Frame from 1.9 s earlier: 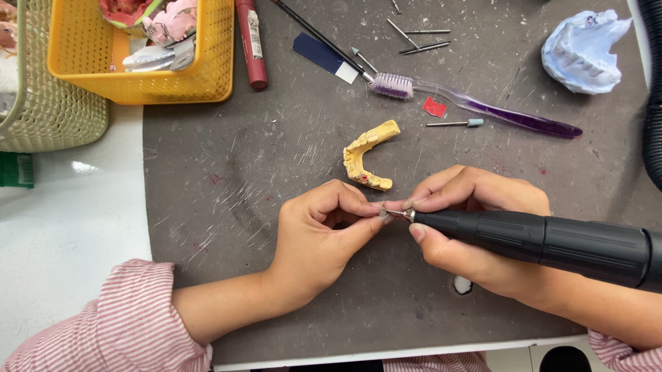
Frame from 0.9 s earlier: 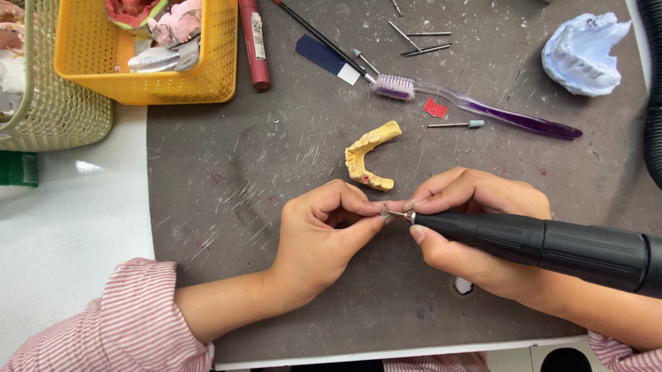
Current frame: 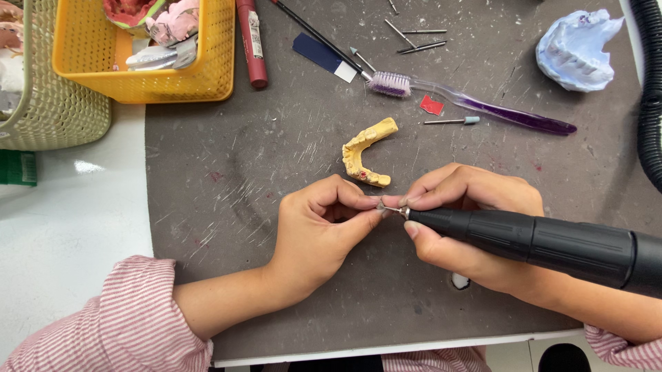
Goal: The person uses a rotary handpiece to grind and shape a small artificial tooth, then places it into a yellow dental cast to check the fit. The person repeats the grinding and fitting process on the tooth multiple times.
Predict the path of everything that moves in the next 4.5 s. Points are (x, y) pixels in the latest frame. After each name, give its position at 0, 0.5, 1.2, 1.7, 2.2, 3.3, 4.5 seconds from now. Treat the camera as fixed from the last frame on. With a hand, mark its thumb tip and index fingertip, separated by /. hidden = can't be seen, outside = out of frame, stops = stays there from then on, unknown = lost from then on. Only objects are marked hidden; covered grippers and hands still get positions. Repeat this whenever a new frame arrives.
black rotary handpiece: (534, 240) (533, 239) (535, 241) (578, 185) (570, 174) (560, 167) (528, 204)
small artificial tooth: (381, 207) (381, 206) (382, 206) (369, 174) (340, 196) (347, 206) (391, 185)
left hand: (376, 213)/(372, 207) (378, 211)/(374, 206) (378, 211)/(374, 206) (367, 184)/(373, 161) (340, 213)/(334, 190) (342, 221)/(346, 191) (381, 195)/(386, 178)
right hand: (415, 226)/(418, 206) (415, 223)/(419, 206) (416, 224)/(420, 206) (453, 171)/(457, 154) (458, 166)/(449, 146) (454, 160)/(447, 139) (443, 200)/(445, 174)

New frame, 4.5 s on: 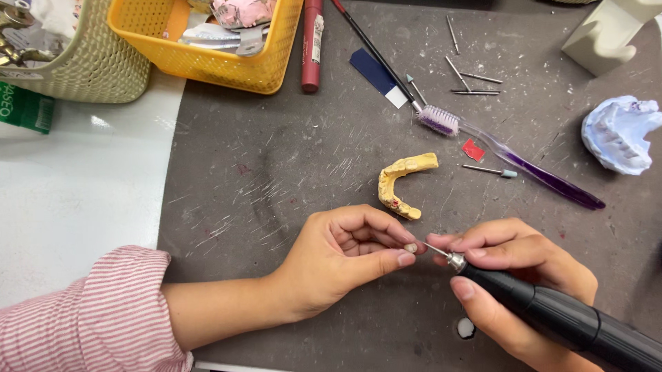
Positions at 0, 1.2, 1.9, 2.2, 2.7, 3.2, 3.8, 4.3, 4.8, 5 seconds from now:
black rotary handpiece: (553, 313) (547, 309) (558, 313) (545, 309) (536, 306) (535, 307) (534, 309) (540, 321) (535, 316) (535, 316)
small artificial tooth: (411, 248) (404, 246) (404, 255) (406, 258) (405, 259) (406, 260) (405, 260) (405, 263) stops
left hand: (399, 257)/(406, 239) (397, 254)/(409, 240) (399, 262)/(403, 248) (398, 264)/(402, 252) (398, 265)/(402, 256) (399, 266)/(400, 258) (399, 265)/(398, 258) (399, 269)/(393, 261) stops
right hand: (461, 279)/(472, 256) (465, 282)/(480, 258) (461, 293)/(465, 269) (452, 291)/(458, 268) (442, 285)/(451, 264) (442, 285)/(452, 267) (441, 287)/(450, 268) (445, 296)/(459, 278) (440, 291)/(454, 275) (440, 291)/(453, 275)

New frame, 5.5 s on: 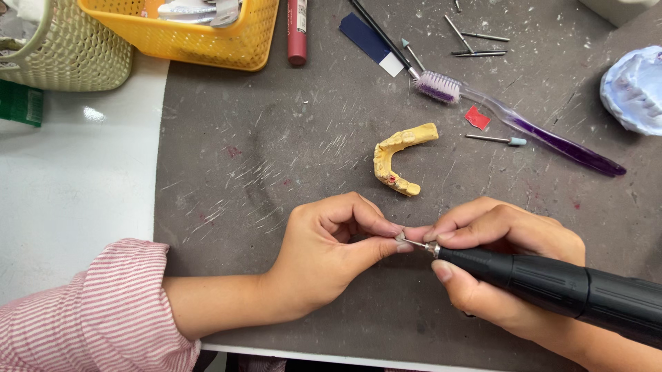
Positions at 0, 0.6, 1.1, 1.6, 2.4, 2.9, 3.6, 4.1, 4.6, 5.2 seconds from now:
black rotary handpiece: (541, 281) (539, 281) (539, 279) (540, 276) (539, 278) (544, 278) (542, 279) (555, 267) (550, 273) (544, 279)
right hand: (439, 265)/(448, 246) (441, 266)/(448, 247) (440, 265)/(447, 247) (441, 264)/(447, 245) (441, 267)/(448, 246) (443, 266)/(451, 247) (442, 266)/(451, 246) (456, 251)/(460, 236) (448, 257)/(454, 235) (447, 260)/(453, 242)

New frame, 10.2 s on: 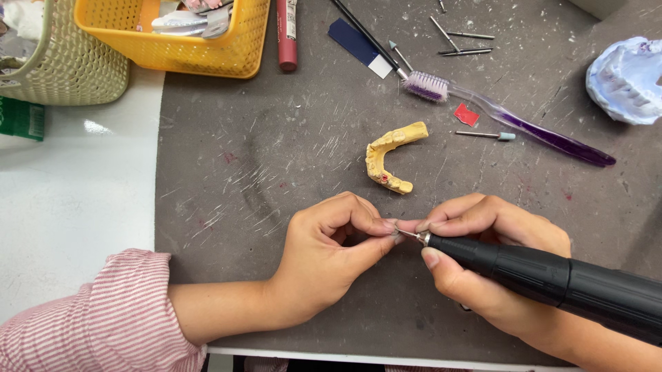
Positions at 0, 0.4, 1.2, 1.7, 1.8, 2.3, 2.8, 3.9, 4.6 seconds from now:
black rotary handpiece: (534, 275) (534, 278) (535, 274) (535, 276) (535, 279) (536, 277) (534, 281) outside outside
left hand: (391, 241)/(382, 239) (391, 240)/(383, 237) (391, 239)/(382, 238) (391, 239)/(384, 237) (391, 239)/(384, 239) (392, 239)/(384, 238) (391, 238)/(383, 238) (379, 253)/(383, 243) (366, 264)/(358, 253)
right hand: (435, 254)/(442, 239) (435, 258)/(440, 241) (434, 252)/(441, 238) (436, 253)/(441, 238) (434, 255)/(441, 240) (435, 253)/(442, 238) (434, 258)/(441, 243) outside outside/(604, 14)

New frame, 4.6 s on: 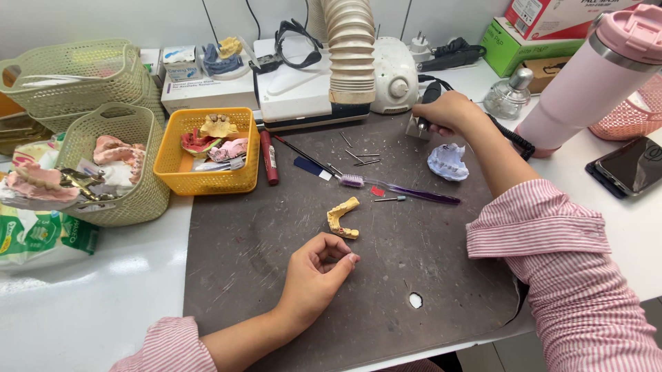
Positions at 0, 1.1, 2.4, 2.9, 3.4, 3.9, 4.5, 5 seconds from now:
purple toothbrush: (399, 190) (399, 190) (409, 197) (407, 199) (427, 185) (427, 185) (422, 197) (441, 201)
left hand: (355, 259)/(349, 255) (339, 236)/(339, 216) (341, 230)/(341, 222) (342, 232)/(347, 226) (342, 234)/(346, 226) (343, 237)/(346, 230) (339, 231)/(341, 223) (355, 238)/(365, 226)
right hand: (400, 109)/(421, 128) (365, 151)/(384, 154) (401, 212)/(388, 203) (397, 208)/(386, 197) (402, 207)/(394, 197) (398, 212)/(389, 203) (401, 215)/(392, 207) (379, 251)/(368, 232)

